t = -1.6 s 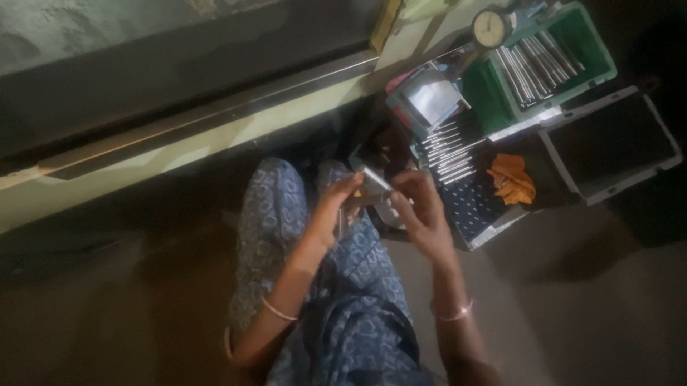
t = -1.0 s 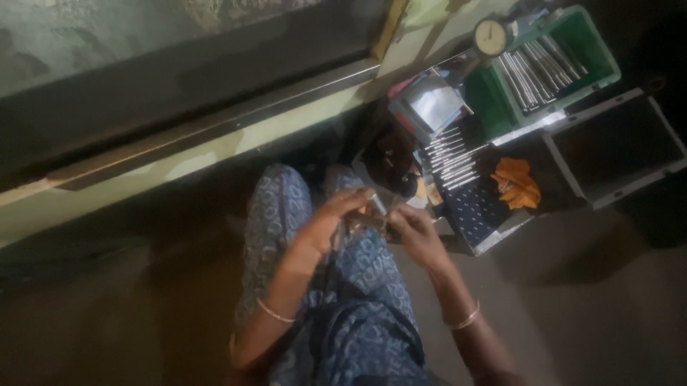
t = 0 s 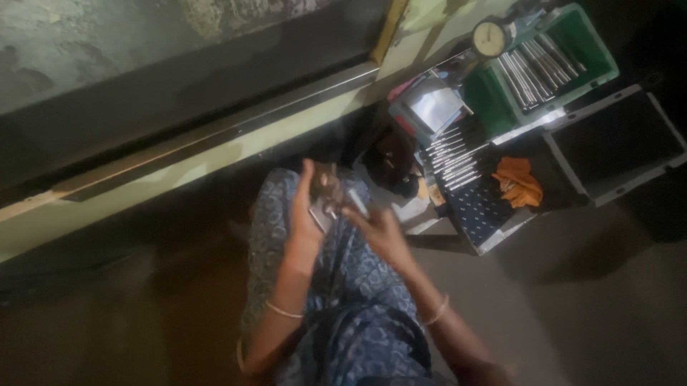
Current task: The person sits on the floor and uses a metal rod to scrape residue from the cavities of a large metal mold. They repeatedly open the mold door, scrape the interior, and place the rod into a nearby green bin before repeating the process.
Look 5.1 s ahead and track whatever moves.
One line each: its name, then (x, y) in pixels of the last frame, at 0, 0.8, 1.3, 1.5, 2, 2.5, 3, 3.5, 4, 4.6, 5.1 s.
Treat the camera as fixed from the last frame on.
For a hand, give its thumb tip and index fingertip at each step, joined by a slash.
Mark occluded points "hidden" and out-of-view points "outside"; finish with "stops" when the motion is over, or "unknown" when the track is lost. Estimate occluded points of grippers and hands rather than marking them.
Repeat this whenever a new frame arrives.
short-looking polished steel rod: (361, 206) (381, 186) (398, 176) (394, 177) (374, 191) (380, 208) (372, 224) (400, 203) (346, 199) (428, 118) (459, 77)
square notched gauge plate: (322, 216) (351, 204) (372, 191) (369, 192) (363, 197) (379, 212) (362, 220) (324, 219) (335, 208) (351, 173) (368, 178)
brownish metal gauge plate: (324, 182) (307, 189) (332, 196) (336, 207) (341, 226) (330, 234) (333, 237) (301, 242) hidden hidden hidden
left hand: (307, 165)/(319, 180) (291, 177)/(301, 181) (319, 177)/(325, 183) (334, 178)/(341, 186) (350, 189)/(358, 200) (362, 196)/(369, 202) (351, 206)/(356, 202) (320, 206)/(321, 206) (329, 183)/(347, 188) (344, 164)/(348, 156) (362, 167)/(365, 165)
right hand: (351, 212)/(350, 216) (365, 201)/(360, 202) (381, 187)/(379, 186) (378, 188)/(379, 196) (390, 197)/(379, 192) (393, 217)/(385, 232) (365, 242)/(360, 220) (379, 207)/(374, 203) (350, 208)/(352, 193) (427, 135)/(431, 132) (463, 86)/(469, 77)

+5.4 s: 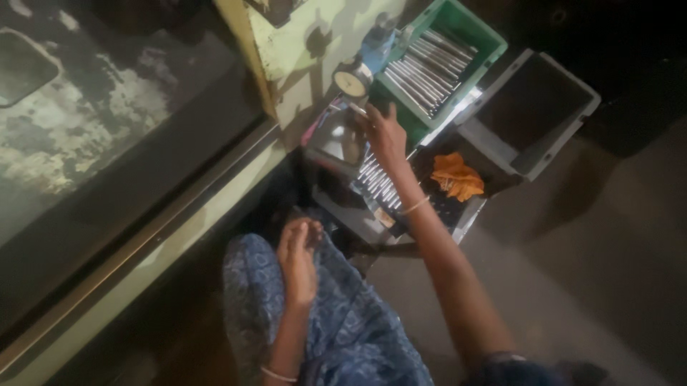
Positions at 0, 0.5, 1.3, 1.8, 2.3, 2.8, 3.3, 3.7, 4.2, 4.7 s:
short-looking polished steel rod: (363, 112) (405, 84) hidden hidden hidden hidden hidden hidden hidden hidden
square notched gauge plate: (310, 236) (328, 228) (332, 232) (362, 196) (378, 193) (362, 199) (365, 205) (380, 205) (372, 207) (381, 208)
small silver snap gauge: hidden hidden hidden hidden hidden hidden hidden (413, 186) (421, 190) (428, 194)
left hand: (300, 228)/(306, 225) (321, 219)/(325, 216) (323, 222)/(329, 221) (361, 188)/(366, 188) (376, 184)/(381, 184) (359, 189)/(362, 189) (363, 195)/(368, 193) (377, 196)/(380, 195) (372, 199)/(377, 198) (381, 199)/(385, 197)
right hand: (366, 121)/(368, 108) (397, 78)/(398, 74) (389, 128)/(391, 120) (379, 129)/(382, 125) (383, 128)/(384, 115) (389, 130)/(392, 122) (412, 148)/(416, 145) (414, 170)/(422, 162) (389, 116)/(388, 108) (381, 120)/(378, 103)

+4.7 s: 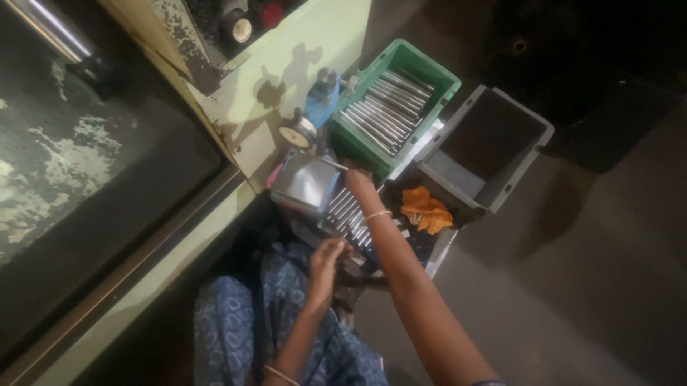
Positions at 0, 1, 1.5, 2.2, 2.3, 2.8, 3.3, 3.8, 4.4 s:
polished steel rod: hidden hidden hidden hidden hidden (375, 236) (362, 255) (326, 288) (221, 314)
left hand: (341, 243)/(346, 241) (331, 241)/(337, 240) (325, 241)/(331, 239) (334, 239)/(337, 237) (341, 233)/(342, 230) (354, 234)/(352, 226) (364, 263)/(361, 252) (338, 322)/(335, 303) (135, 324)/(158, 314)
right hand: (342, 162)/(337, 145) (342, 168)/(337, 160) (341, 162)/(339, 174) (391, 196)/(388, 203) (396, 209)/(403, 210) (375, 241)/(389, 236) (362, 236)/(350, 244) (325, 334)/(338, 276) (244, 297)/(208, 308)

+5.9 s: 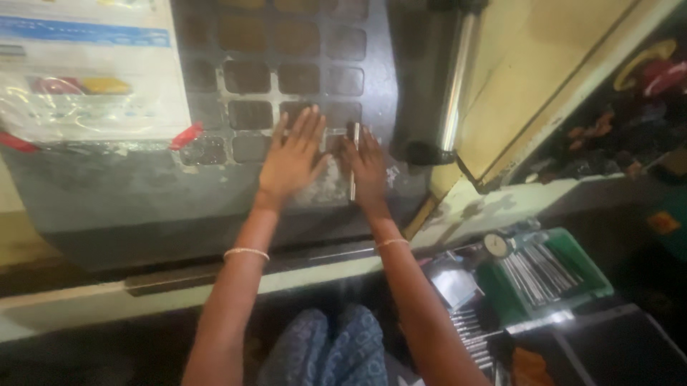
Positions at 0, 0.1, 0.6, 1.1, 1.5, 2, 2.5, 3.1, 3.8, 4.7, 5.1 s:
left hand: (329, 155)/(321, 115) (328, 155)/(321, 116) (327, 151)/(320, 115) (327, 152)/(321, 115) (330, 160)/(330, 121) (331, 162)/(332, 127) stops

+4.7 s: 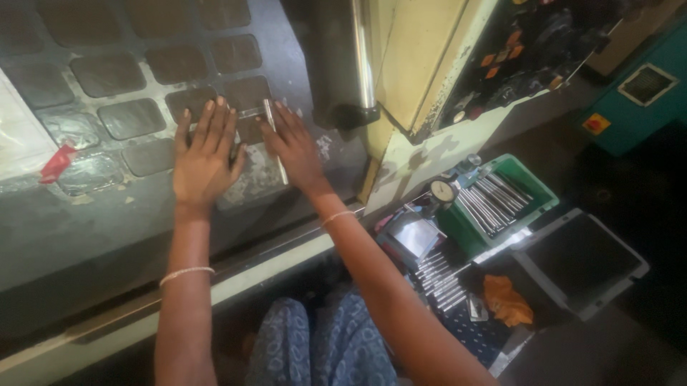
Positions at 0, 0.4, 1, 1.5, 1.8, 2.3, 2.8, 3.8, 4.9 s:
right hand: (270, 140)/(260, 119) (271, 139)/(259, 119) (269, 139)/(274, 124) (271, 139)/(275, 124) (273, 139)/(274, 125) (274, 138)/(275, 122) (273, 137)/(276, 124) (268, 139)/(281, 114) (270, 138)/(282, 118)

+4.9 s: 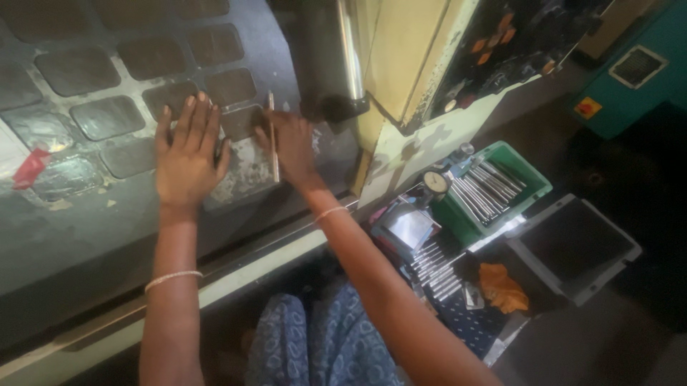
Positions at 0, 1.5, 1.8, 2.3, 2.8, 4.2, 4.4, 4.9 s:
polished steel rod: (274, 137) (274, 137) (274, 137) (271, 137) (281, 149) (402, 251) (403, 254) (416, 264)
left hand: (226, 140)/(215, 107) (225, 135)/(214, 102) (227, 137)/(215, 100) (223, 136)/(211, 103) (221, 136)/(211, 102) (365, 52)/(343, 32) (359, 62)/(336, 45) (354, 63)/(325, 38)
right hand: (257, 133)/(268, 111) (261, 128)/(270, 112) (263, 131)/(270, 112) (257, 130)/(268, 110) (267, 140)/(280, 124) (398, 236)/(390, 237) (403, 242)/(393, 242) (414, 248)/(401, 240)

